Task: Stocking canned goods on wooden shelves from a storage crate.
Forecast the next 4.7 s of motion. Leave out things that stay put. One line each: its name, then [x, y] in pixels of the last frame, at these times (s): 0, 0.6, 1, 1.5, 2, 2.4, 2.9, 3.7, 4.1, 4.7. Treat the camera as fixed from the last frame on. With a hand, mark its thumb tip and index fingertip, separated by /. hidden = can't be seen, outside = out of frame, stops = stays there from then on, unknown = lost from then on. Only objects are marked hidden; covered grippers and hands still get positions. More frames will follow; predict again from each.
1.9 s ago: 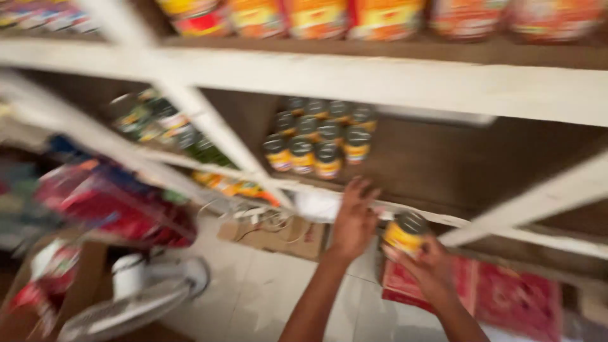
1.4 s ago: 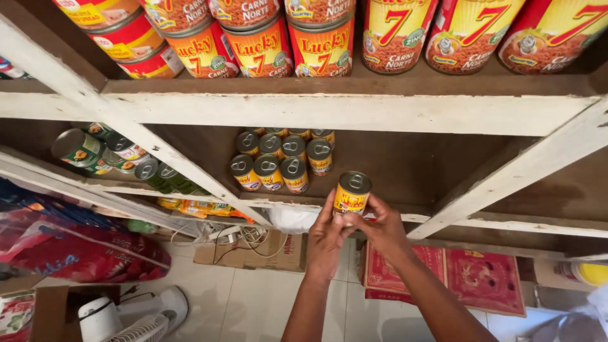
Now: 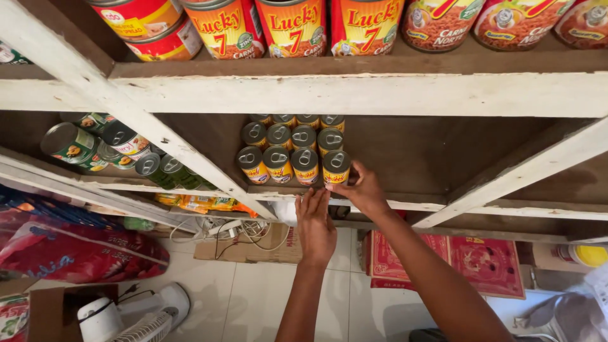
small yellow pull-tab can: [335, 168] [333, 168] [332, 166] [332, 166] [332, 166] [332, 166] [330, 167] [300, 169] stops
right hand: [329, 187]/[335, 165] [329, 183]/[339, 155] [347, 158]/[352, 143] [336, 131]/[337, 134] [341, 131]/[345, 130] [352, 147]/[349, 149] [335, 186]/[335, 169] outside outside outside/[413, 316]

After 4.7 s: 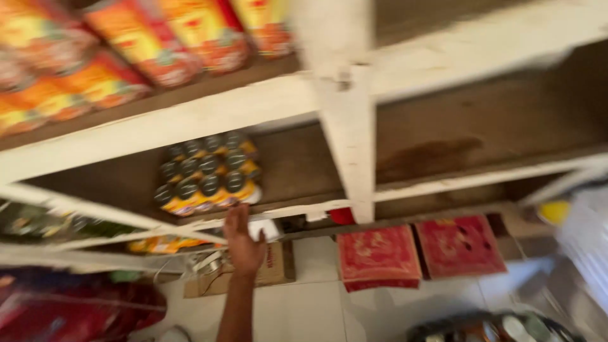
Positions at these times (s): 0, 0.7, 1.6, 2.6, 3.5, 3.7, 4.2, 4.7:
small yellow pull-tab can: hidden hidden outside outside [313, 253] [278, 230] [261, 190] [269, 163]
left hand: [260, 230]/[244, 204] [285, 242]/[273, 216] outside outside [334, 272]/[315, 243] [293, 246]/[271, 222] [265, 204]/[249, 186] [254, 216]/[247, 205]
right hand: [379, 340]/[387, 311] outside/[417, 323] outside outside [315, 283]/[323, 244] [269, 256]/[286, 227] [257, 212]/[266, 183] [265, 176]/[274, 150]

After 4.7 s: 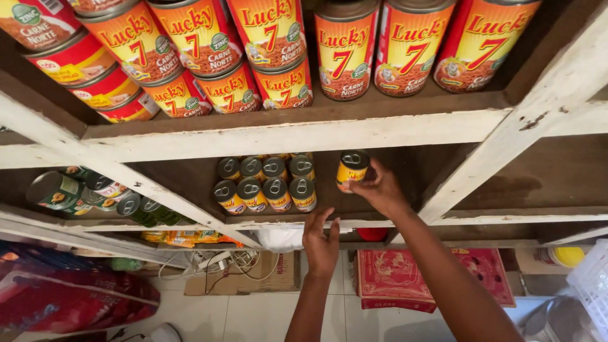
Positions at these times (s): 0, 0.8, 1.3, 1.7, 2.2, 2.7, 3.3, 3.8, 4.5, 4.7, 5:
small yellow pull-tab can: [352, 171] [325, 164] [334, 162] [281, 159] [233, 148] [229, 140] [231, 139] [232, 141] hidden hidden hidden
left hand: [337, 220]/[331, 208] [323, 213]/[317, 199] [318, 220]/[314, 205] [274, 227]/[272, 217] [247, 219]/[240, 198] [233, 197]/[230, 182] [234, 202]/[236, 189] [236, 204]/[238, 191] [269, 233]/[274, 220] [337, 285]/[344, 275] outside
right hand: [348, 183]/[356, 159] [318, 175]/[325, 153] [325, 172]/[334, 151] [282, 159]/[286, 148] [231, 149]/[233, 147] [220, 150]/[229, 129] [224, 152]/[224, 131] [227, 154]/[227, 135] [293, 195]/[297, 179] [369, 282]/[368, 269] outside

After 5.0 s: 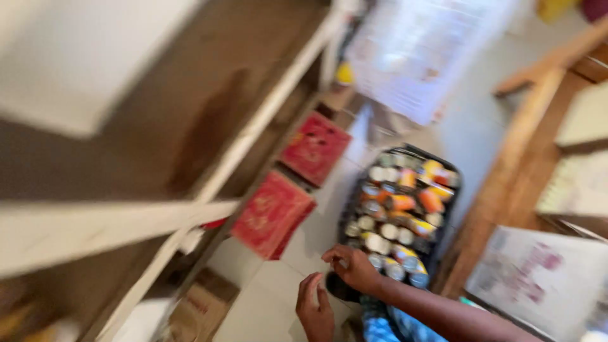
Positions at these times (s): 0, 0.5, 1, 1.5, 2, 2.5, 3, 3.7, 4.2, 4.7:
small yellow pull-tab can: hidden [415, 258] [415, 258] [402, 253] [400, 252] [406, 229] [311, 241] outside outside outside
left hand: [318, 285]/[319, 275] [365, 266]/[367, 258] [370, 256]/[371, 248] [373, 256]/[372, 247] [369, 265]/[369, 256] [366, 266]/[364, 256] [325, 257]/[293, 236] outside outside outside
right hand: [335, 262]/[327, 258] [424, 226]/[424, 220] [401, 256]/[406, 248] [394, 251]/[408, 249] [381, 257]/[398, 241] [392, 236]/[403, 223] [317, 225]/[315, 210] outside outside outside

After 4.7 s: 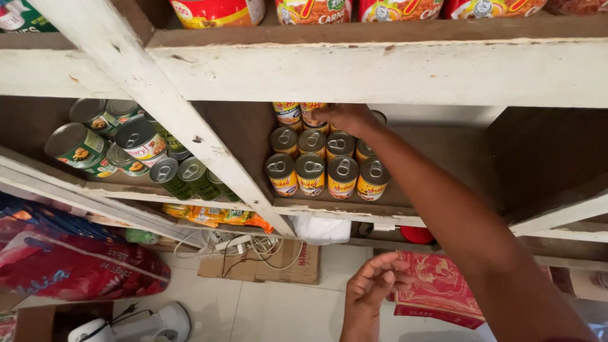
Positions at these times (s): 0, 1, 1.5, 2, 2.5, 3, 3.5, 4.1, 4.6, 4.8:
small yellow pull-tab can: hidden hidden hidden hidden hidden outside outside outside outside [547, 314]
left hand: [391, 272]/[396, 256] [359, 235]/[364, 222] [366, 234]/[372, 221] [409, 251]/[412, 239] outside outside outside outside outside [560, 335]/[543, 318]
right hand: [308, 116]/[312, 95] [313, 129]/[310, 104] [332, 125]/[328, 106] [399, 179]/[392, 157] outside outside outside outside outside outside/[558, 294]

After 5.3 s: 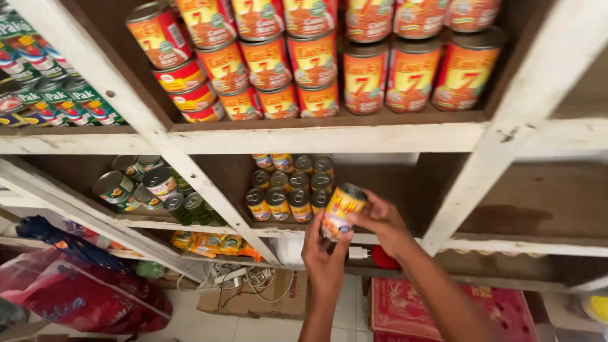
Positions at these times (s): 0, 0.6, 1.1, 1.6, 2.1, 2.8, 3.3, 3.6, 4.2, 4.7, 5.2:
small yellow pull-tab can: [342, 211] [301, 157] hidden hidden hidden hidden hidden [298, 164] hidden hidden hidden
left hand: [349, 232]/[325, 208] [312, 160]/[289, 148] [296, 180]/[298, 162] [293, 182]/[297, 167] [290, 181]/[297, 167] [287, 185]/[293, 171] [362, 271]/[368, 261] outside outside outside outside
right hand: [352, 217]/[350, 192] [303, 152]/[302, 146] [328, 149]/[325, 139] [328, 170]/[326, 157] [329, 163]/[329, 151] [331, 152]/[333, 142] [371, 272]/[371, 260] outside outside outside outside

